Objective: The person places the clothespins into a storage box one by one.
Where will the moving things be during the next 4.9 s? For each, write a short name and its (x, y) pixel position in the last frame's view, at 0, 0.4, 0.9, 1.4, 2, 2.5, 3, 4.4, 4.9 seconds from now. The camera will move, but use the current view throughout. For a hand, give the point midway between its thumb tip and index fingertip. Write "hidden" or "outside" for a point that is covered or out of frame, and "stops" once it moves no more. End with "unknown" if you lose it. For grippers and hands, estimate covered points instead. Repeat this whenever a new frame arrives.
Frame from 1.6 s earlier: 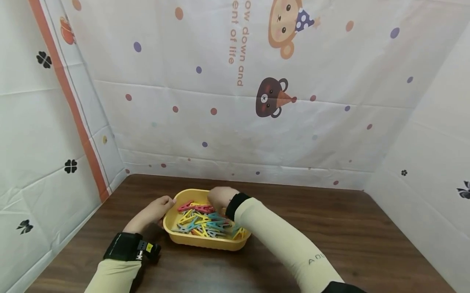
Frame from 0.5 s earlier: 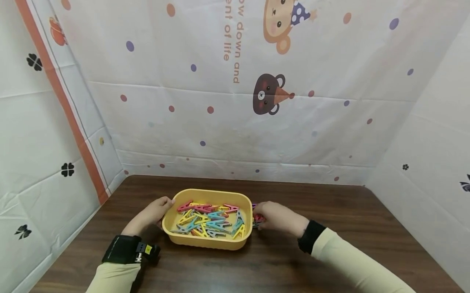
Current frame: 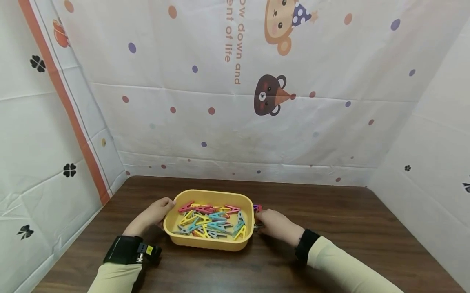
gray clothespin: (257, 228) (260, 229) (244, 192) (185, 211) (181, 217) stops
yellow clothespin: hidden hidden hidden hidden hidden hidden hidden (258, 220) (227, 190)
right hand: (259, 232) (266, 231) (247, 198) (191, 211) (183, 216) (212, 189) (261, 205) (261, 220) (228, 195)

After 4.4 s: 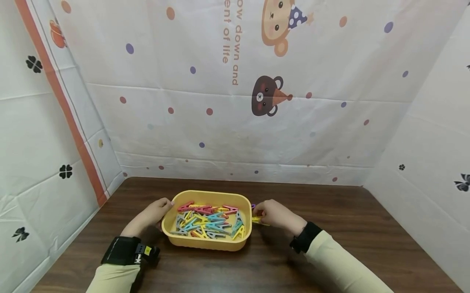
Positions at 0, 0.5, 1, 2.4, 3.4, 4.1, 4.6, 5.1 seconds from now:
yellow clothespin: (256, 220) (225, 190) (177, 223) stops
red clothespin: (258, 213) (258, 213) (258, 213) (258, 213) (260, 216) (258, 195) (257, 179) (202, 201)
right hand: (259, 220) (226, 195) (178, 219) (252, 194) (258, 210) (257, 210) (255, 179) (202, 205)

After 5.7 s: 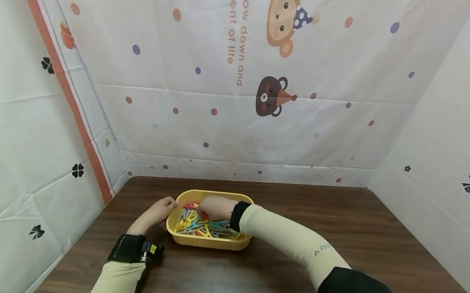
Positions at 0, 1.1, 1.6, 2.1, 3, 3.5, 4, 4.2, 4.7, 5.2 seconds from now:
red clothespin: (270, 221) (270, 221) (270, 221) (269, 220) (269, 221) (268, 221) (266, 221) (269, 212) (234, 181) (194, 198)
right hand: (205, 221) (255, 179) (271, 214) (271, 223) (273, 224) (273, 223) (272, 222) (275, 214) (238, 183) (198, 201)

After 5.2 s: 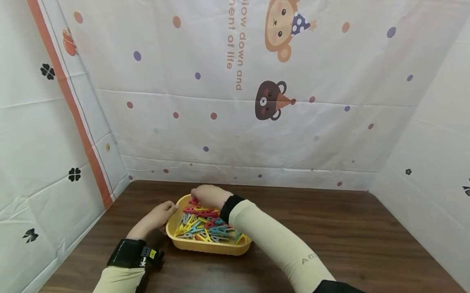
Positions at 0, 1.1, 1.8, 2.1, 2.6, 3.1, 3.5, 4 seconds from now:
red clothespin: (194, 202) (198, 216) stops
purple clothespin: (257, 211) (257, 211) (257, 211) hidden hidden hidden (262, 206) (243, 178)
right hand: (197, 204) (207, 194) (256, 202) (249, 213) (250, 212) (252, 214) (263, 210) (241, 184)

